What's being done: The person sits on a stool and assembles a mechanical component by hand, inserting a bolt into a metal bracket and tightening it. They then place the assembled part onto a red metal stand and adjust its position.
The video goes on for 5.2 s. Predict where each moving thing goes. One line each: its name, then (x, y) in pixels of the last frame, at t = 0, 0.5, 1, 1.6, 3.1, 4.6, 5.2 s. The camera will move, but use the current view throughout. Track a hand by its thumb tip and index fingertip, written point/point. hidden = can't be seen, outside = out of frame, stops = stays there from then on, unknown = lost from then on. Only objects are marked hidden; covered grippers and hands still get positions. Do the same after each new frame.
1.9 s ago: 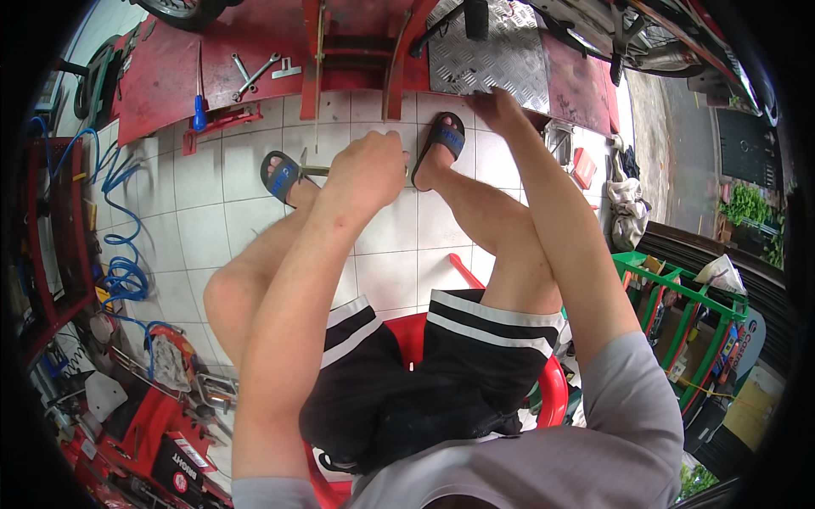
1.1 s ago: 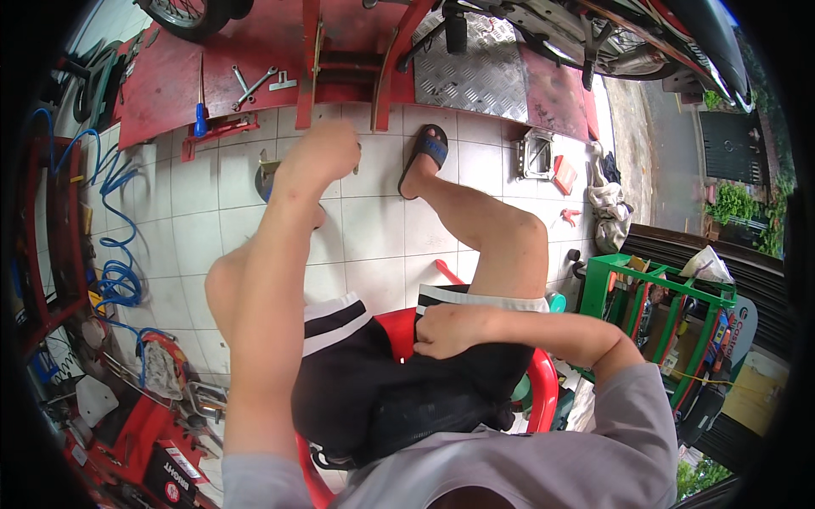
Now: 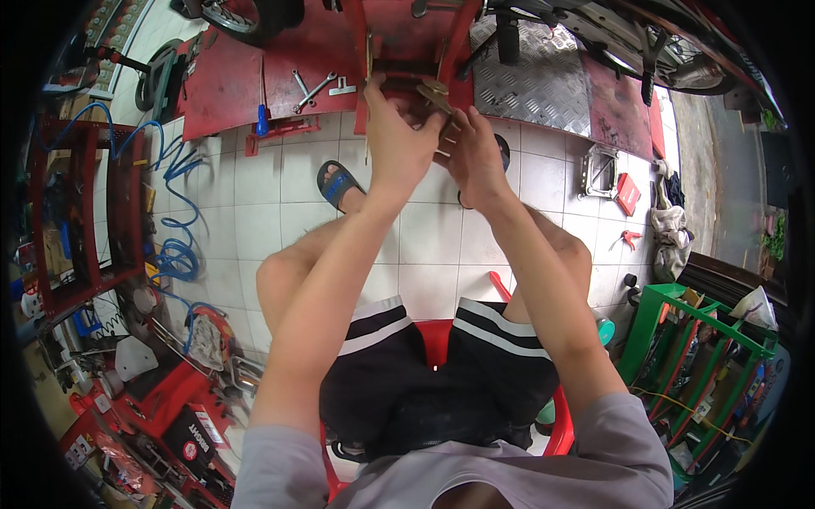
brass-colored C-shaped metal bracket: (437, 112) (490, 148) (495, 148) (491, 162) (476, 148) stops
brass-colored bolt with flat knob head: (433, 97) (466, 118) (470, 131) (461, 129) (451, 139) (453, 139) (446, 138)
brass-colored threaded bolt with small handle: hidden (472, 171) (477, 167) (464, 189) hidden hidden hidden
left hand: (437, 111)/(391, 76) (439, 128)/(435, 94) (459, 135)/(471, 108) (415, 88)/(427, 85) (445, 108)/(437, 90) (431, 100)/(419, 86) (437, 93)/(436, 80)
right hand: (464, 109)/(432, 109) (502, 100)/(473, 125) (513, 103)/(486, 116) (502, 105)/(474, 126) (486, 101)/(480, 130) (482, 107)/(475, 135) (480, 104)/(473, 136)

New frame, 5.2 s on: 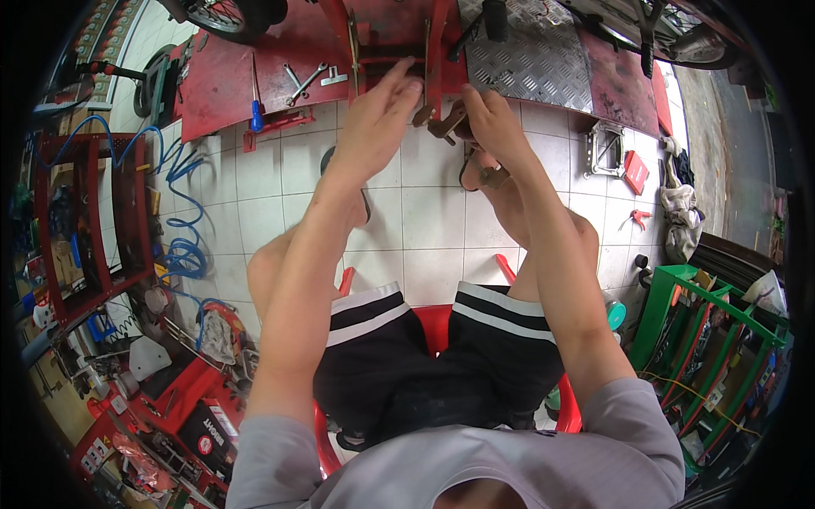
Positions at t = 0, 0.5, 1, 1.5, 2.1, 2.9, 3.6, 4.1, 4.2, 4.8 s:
brass-colored C-shaped metal bracket: (465, 131) (475, 129) (474, 153) (475, 153) (478, 155) (476, 147) (472, 153) stops
brass-colored bolt with flat knob head: (429, 120) (446, 110) (430, 107) (432, 107) (428, 108) stops
left hand: (413, 74)/(416, 61) (411, 89)/(401, 72) (429, 101)/(422, 75) (429, 107)/(417, 75) (428, 107)/(417, 81) (432, 111)/(414, 78) (436, 110)/(422, 76) (437, 109)/(424, 77) (433, 115)/(419, 82) (430, 111)/(419, 77)
right hand: (466, 83)/(463, 117) (483, 75)/(470, 111) (467, 83)/(449, 108) (469, 86)/(447, 115) (469, 83)/(446, 113) (467, 82)/(451, 109) (469, 81)/(438, 105) (466, 82)/(447, 110) (464, 83)/(448, 110) (465, 82)/(455, 112)

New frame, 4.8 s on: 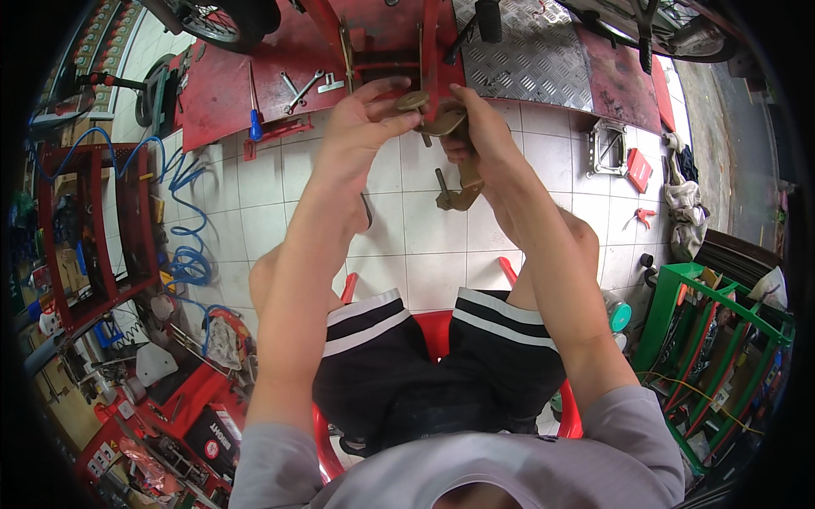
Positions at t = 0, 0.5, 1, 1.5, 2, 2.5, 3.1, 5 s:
left hand: (419, 118)/(408, 83) (419, 115)/(417, 95) (420, 110)/(426, 99) (428, 102)/(436, 90) (425, 109)/(430, 97) (424, 112)/(434, 104) (426, 109)/(432, 95) (424, 107)/(428, 87)
right hand: (455, 86)/(446, 118) (456, 85)/(441, 110) (454, 85)/(444, 111) (460, 83)/(439, 107) stops

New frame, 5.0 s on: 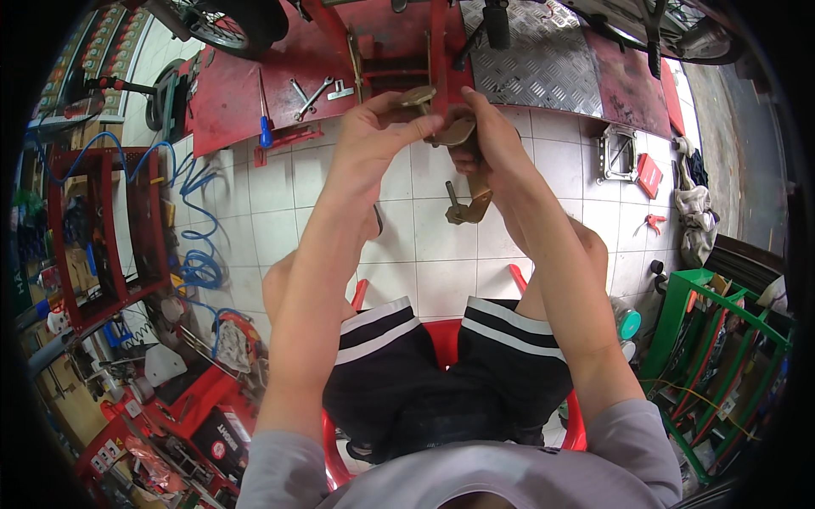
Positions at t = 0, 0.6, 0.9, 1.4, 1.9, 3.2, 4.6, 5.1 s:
brass-colored C-shaped metal bracket: (476, 174) (476, 174) (475, 173) (476, 168) (477, 170) (475, 170) (470, 155) (473, 160)
brass-colored threaded bolt with small handle: (453, 199) (453, 197) (452, 195) (451, 192) (453, 193) (451, 193) (459, 180) (455, 183)

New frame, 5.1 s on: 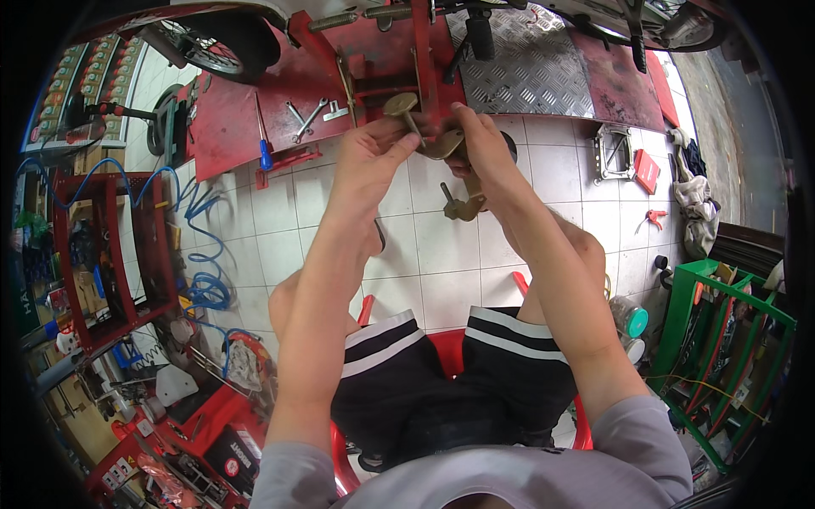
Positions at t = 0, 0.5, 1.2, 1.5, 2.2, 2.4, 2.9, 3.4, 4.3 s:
brass-colored C-shaped metal bracket: (465, 173) (465, 173) (557, 135) (563, 139) (516, 128) (511, 125) (536, 125) (545, 122) (540, 119)
brass-colored bolt with flat knob head: (406, 113) (395, 111) (455, 146) (463, 117) hidden hidden hidden hidden hidden
brass-colored threaded bolt with small handle: (448, 197) (447, 199) (524, 128) (527, 130) (475, 125) (474, 137) (500, 135) (515, 134) (517, 131)
left hand: (421, 137)/(423, 119) (411, 131)/(415, 122) (461, 153)/(462, 152) (468, 119)/(466, 123) (451, 131)/(466, 131) (452, 135)/(464, 146) (472, 122)/(482, 126) (484, 125)/(502, 132) (479, 125)/(502, 135)
right hand: (455, 105)/(442, 137) (454, 104)/(435, 138) (596, 95)/(577, 95) (603, 105)/(584, 101) (563, 92)/(550, 97) (562, 85)/(553, 105) (578, 93)/(575, 119) (585, 88)/(582, 115) (581, 82)/(556, 103)

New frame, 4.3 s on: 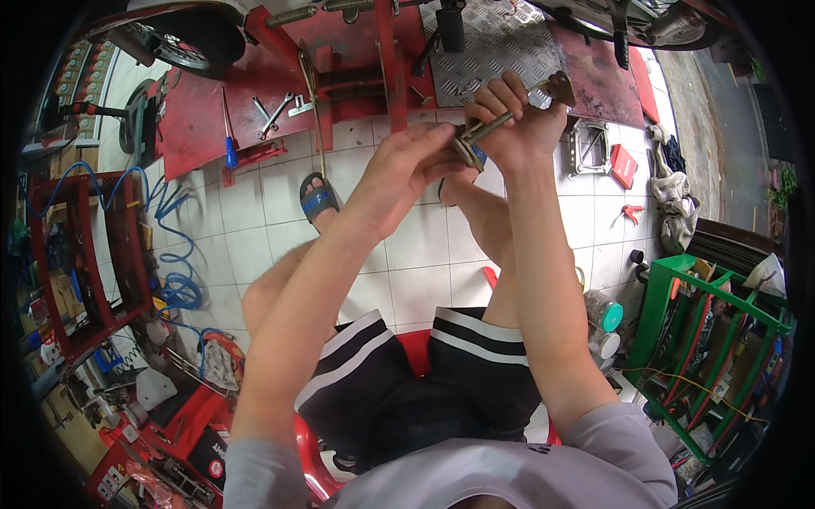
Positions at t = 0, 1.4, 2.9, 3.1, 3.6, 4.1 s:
left hand: (438, 125)/(464, 135) (430, 126)/(438, 115) (444, 121)/(439, 104) (446, 128)/(439, 113) (455, 142)/(441, 118) (467, 152)/(448, 115)

